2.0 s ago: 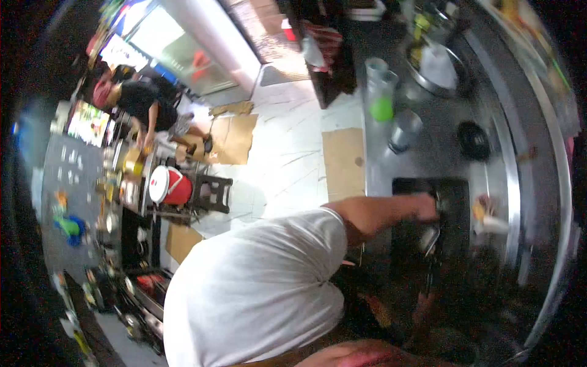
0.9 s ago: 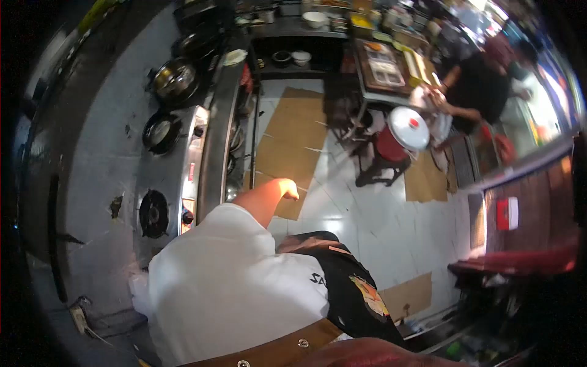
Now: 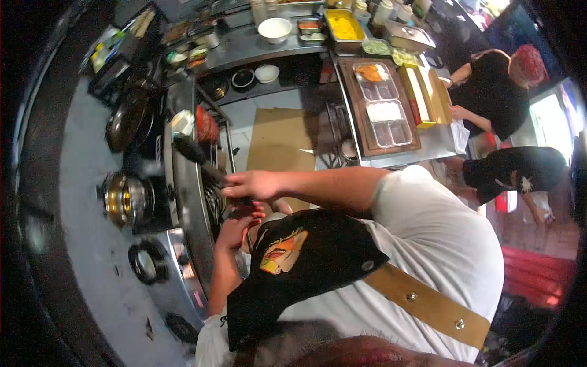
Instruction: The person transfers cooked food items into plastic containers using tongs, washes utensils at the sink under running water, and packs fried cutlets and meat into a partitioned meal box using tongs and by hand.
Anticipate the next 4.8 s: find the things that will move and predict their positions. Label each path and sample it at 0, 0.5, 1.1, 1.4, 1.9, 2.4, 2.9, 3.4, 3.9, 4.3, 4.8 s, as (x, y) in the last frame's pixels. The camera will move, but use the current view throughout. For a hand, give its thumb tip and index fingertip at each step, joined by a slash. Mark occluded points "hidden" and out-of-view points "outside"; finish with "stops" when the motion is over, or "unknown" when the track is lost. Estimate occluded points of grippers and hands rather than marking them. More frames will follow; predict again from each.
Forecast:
black-tipped metal tongs: (211, 170) (202, 49) (212, 6) outside (302, 71) (360, 126) (370, 145) (359, 94) outside outside outside
clear partitioned meal box with rice: (375, 82) (375, 82) (375, 82) (375, 82) (375, 82) (375, 82) (366, 79) (321, 62) (225, 21) (218, 18) (236, 4)
breaded fried cutlet: (370, 72) (370, 72) (370, 72) (370, 72) (370, 72) (370, 72) (364, 64) (320, 48) (217, 13) (209, 11) outside
left hand: (251, 213)/(256, 209) (206, 116)/(211, 117) (192, 119)/(194, 119) (199, 50)/(203, 50) (214, 84)/(210, 87) (359, 75)/(358, 79) (354, 66)/(354, 65) (305, 45)/(313, 43) (205, 18)/(213, 14) (200, 20)/(205, 19) (219, 5)/(220, 5)
right hand: (224, 192)/(231, 197) (201, 62)/(202, 69) (213, 7)/(209, 14) (225, 0)/(223, 7) (292, 75)/(291, 82) (352, 134)/(351, 141) (365, 153)/(364, 160) (356, 102)/(357, 105) (301, 1)/(312, 5) outside outside

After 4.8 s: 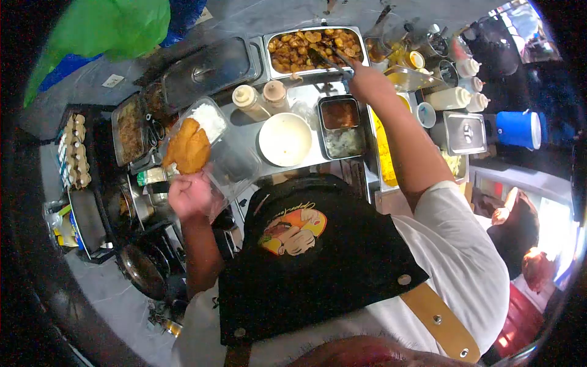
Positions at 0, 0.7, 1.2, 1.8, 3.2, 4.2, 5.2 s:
black-tipped metal tongs: (337, 61) (337, 59) (320, 45) (290, 59) (267, 67) (274, 117) (299, 120)
clear partitioned meal box with rice: (211, 151) (189, 129) (191, 100) (202, 89) (193, 90) (191, 150) (231, 160)
breaded fried cutlet: (187, 148) (168, 121) (175, 89) (183, 84) (175, 83) (173, 142) (223, 150)
portion of glazed baby potatoes: (316, 57) (320, 51) (301, 24) (225, 92) (210, 89) (210, 156) (242, 166)
portion of glazed baby potatoes: hidden hidden hidden hidden (237, 51) (224, 139) (252, 161)
left hand: (184, 182)/(182, 152) (161, 151)/(169, 127) (174, 120)/(173, 100) (177, 113)/(185, 90) (171, 114)/(176, 91) (173, 177)/(175, 152) (217, 166)/(217, 159)
right hand: (359, 80)/(359, 73) (352, 75)/(353, 66) (336, 72)/(345, 58) (325, 94)/(331, 66) (300, 92)/(303, 67) (330, 131)/(314, 103) (336, 148)/(332, 121)

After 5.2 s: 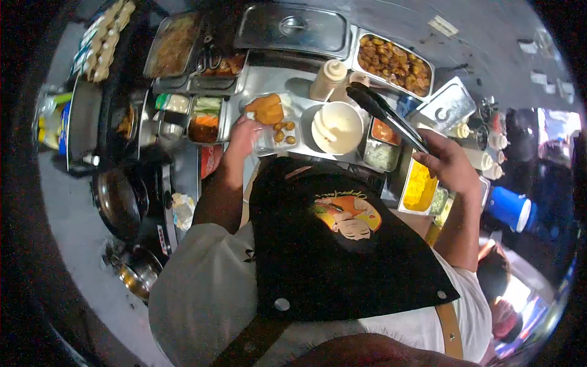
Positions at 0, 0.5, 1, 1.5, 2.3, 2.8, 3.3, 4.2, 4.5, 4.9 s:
black-tipped metal tongs: (393, 120) (437, 126) (413, 194) (379, 254) (392, 243) (388, 232) (384, 244) (388, 229) (395, 194) (363, 64)
rectangular steel pan lid: (293, 28) (293, 28) (293, 28) (293, 28) (306, 30) (422, 57) (409, 70) (394, 64) stops
left hand: (254, 122)/(256, 116) (253, 55)/(254, 48) (278, 147)/(278, 145) (319, 189)/(316, 184) (289, 46)/(313, 23) (407, 73)/(434, 57) (402, 90)/(422, 74) (350, 18)/(347, 18) (252, 136)/(250, 134) (255, 128)/(252, 120)
right hand: (417, 158)/(417, 135) (440, 161)/(445, 147) (411, 207)/(416, 198) (369, 271)/(376, 262) (383, 264)/(387, 256) (374, 252)/(379, 245) (366, 261)/(372, 256) (380, 246)/(384, 237) (397, 225)/(398, 212) (399, 100)/(401, 74)

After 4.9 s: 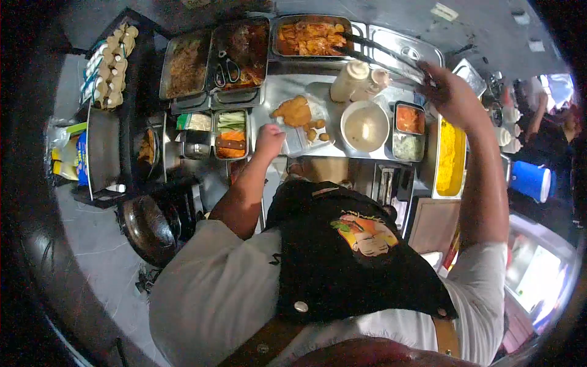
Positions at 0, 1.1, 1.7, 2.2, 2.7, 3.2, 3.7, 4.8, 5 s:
black-tipped metal tongs: (385, 60) (339, 26) (299, 41) (291, 47) (298, 50) (311, 66) (315, 65) (186, 55) (189, 62)
clear partitioned meal box with rice: (301, 126) (241, 73) (248, 54) (250, 52) (248, 50) (252, 50) (263, 58) (183, 139) (187, 143)
breaded fried cutlet: (293, 111) (229, 63) (235, 41) (241, 39) (241, 37) (247, 37) (261, 44) (185, 131) (184, 137)
portion of glazed baby potatoes: (311, 132) (253, 84) hidden hidden hidden hidden hidden hidden hidden
portion of glazed baby potatoes: (322, 130) (272, 80) hidden hidden hidden hidden hidden hidden hidden
portion of kimchi: hidden (307, 24) (258, 53) (260, 53) (265, 57) (268, 58) (280, 81) (206, 148) (211, 148)
left hand: (282, 135)/(277, 128) (215, 88)/(213, 83) (222, 65)/(222, 63) (219, 58)/(225, 55) (218, 54)/(223, 52) (220, 52)/(227, 49) (235, 65)/(239, 54) (170, 157)/(177, 137) (177, 166)/(176, 157)
right hand: (423, 89)/(420, 65) (364, 36)/(360, 26) (328, 60)/(328, 46) (335, 59)/(328, 40) (338, 65)/(335, 48) (361, 72)/(353, 55) (371, 76)/(355, 54) (203, 61)/(202, 48) (206, 61)/(205, 49)

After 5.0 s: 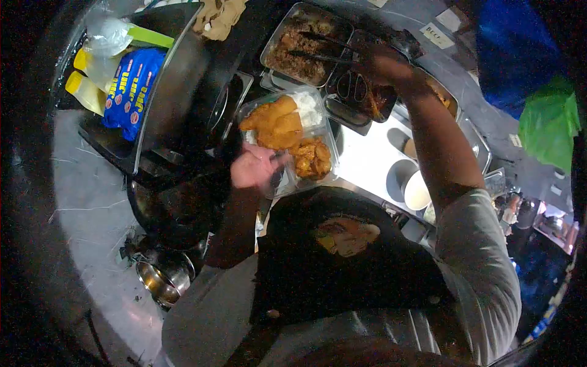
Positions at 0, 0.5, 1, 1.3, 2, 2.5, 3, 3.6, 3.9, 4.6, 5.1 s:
black-tipped metal tongs: (330, 50) (337, 50) (338, 49) (361, 47) (368, 54) (373, 58) (332, 57) (342, 45) (352, 62) (405, 174) (403, 185)
clear partitioned meal box with rice: (289, 140) (286, 122) (291, 107) (324, 142) (366, 165) stops
breaded fried cutlet: (273, 123) (266, 105) (269, 89) (316, 125) (370, 153) (378, 151) (387, 157) (341, 143) (296, 125) (333, 120) (342, 108)
portion of kimchi: (311, 158) (310, 135) (312, 116) (337, 164) (371, 180) stops
portion of brown sliced meat: hidden hidden hidden hidden hidden hidden hidden (298, 42) (330, 75) (384, 148) (386, 150)
left hand: (256, 155)/(260, 144) (253, 140)/(257, 132) (255, 121)/(259, 102) (291, 150)/(292, 146) (359, 166)/(352, 146) (371, 160)/(370, 150) (382, 159)/(382, 154) (327, 135)/(326, 128) (271, 116)/(274, 111) (314, 123)/(320, 105) (326, 106)/(332, 88)
right hand: (354, 67)/(353, 51) (361, 59)/(358, 49) (363, 66)/(359, 51) (374, 68)/(375, 38) (394, 91)/(401, 92) (395, 81)/(396, 59) (357, 73)/(354, 57) (369, 68)/(366, 49) (379, 87)/(378, 76) (410, 197)/(414, 189) (415, 210)/(412, 204)

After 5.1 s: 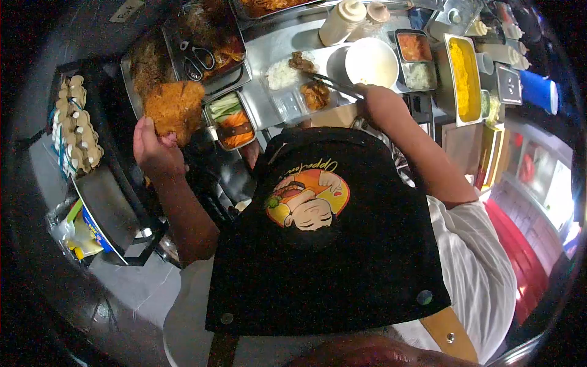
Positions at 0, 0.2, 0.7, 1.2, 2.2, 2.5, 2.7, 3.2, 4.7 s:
black-tipped metal tongs: (332, 83) (332, 82) (330, 75) (332, 60) (175, 73) (154, 74) (157, 69) (160, 54) (334, 78)
breaded fried cutlet: (174, 109) (176, 104) (174, 104) (174, 105) (188, 146) (195, 158) (196, 160) (187, 158) (184, 107)
portion of brown sliced meat: hidden hidden hidden hidden hidden (138, 90) (138, 89) hidden (306, 62)
left hand: (161, 126)/(149, 115) (163, 119)/(150, 109) (155, 117)/(146, 107) (153, 119)/(143, 109) (165, 156)/(170, 148) (175, 168)/(177, 161) (177, 171)/(178, 165) (166, 169)/(168, 163) (168, 120)/(158, 107)
right hand: (368, 97)/(362, 92) (366, 95)/(361, 91) (365, 82)/(356, 77) (361, 70)/(354, 65) (208, 63)/(205, 49) (175, 72)/(176, 59) (173, 65)/(175, 53) (189, 44)/(188, 38) (356, 104)/(356, 98)

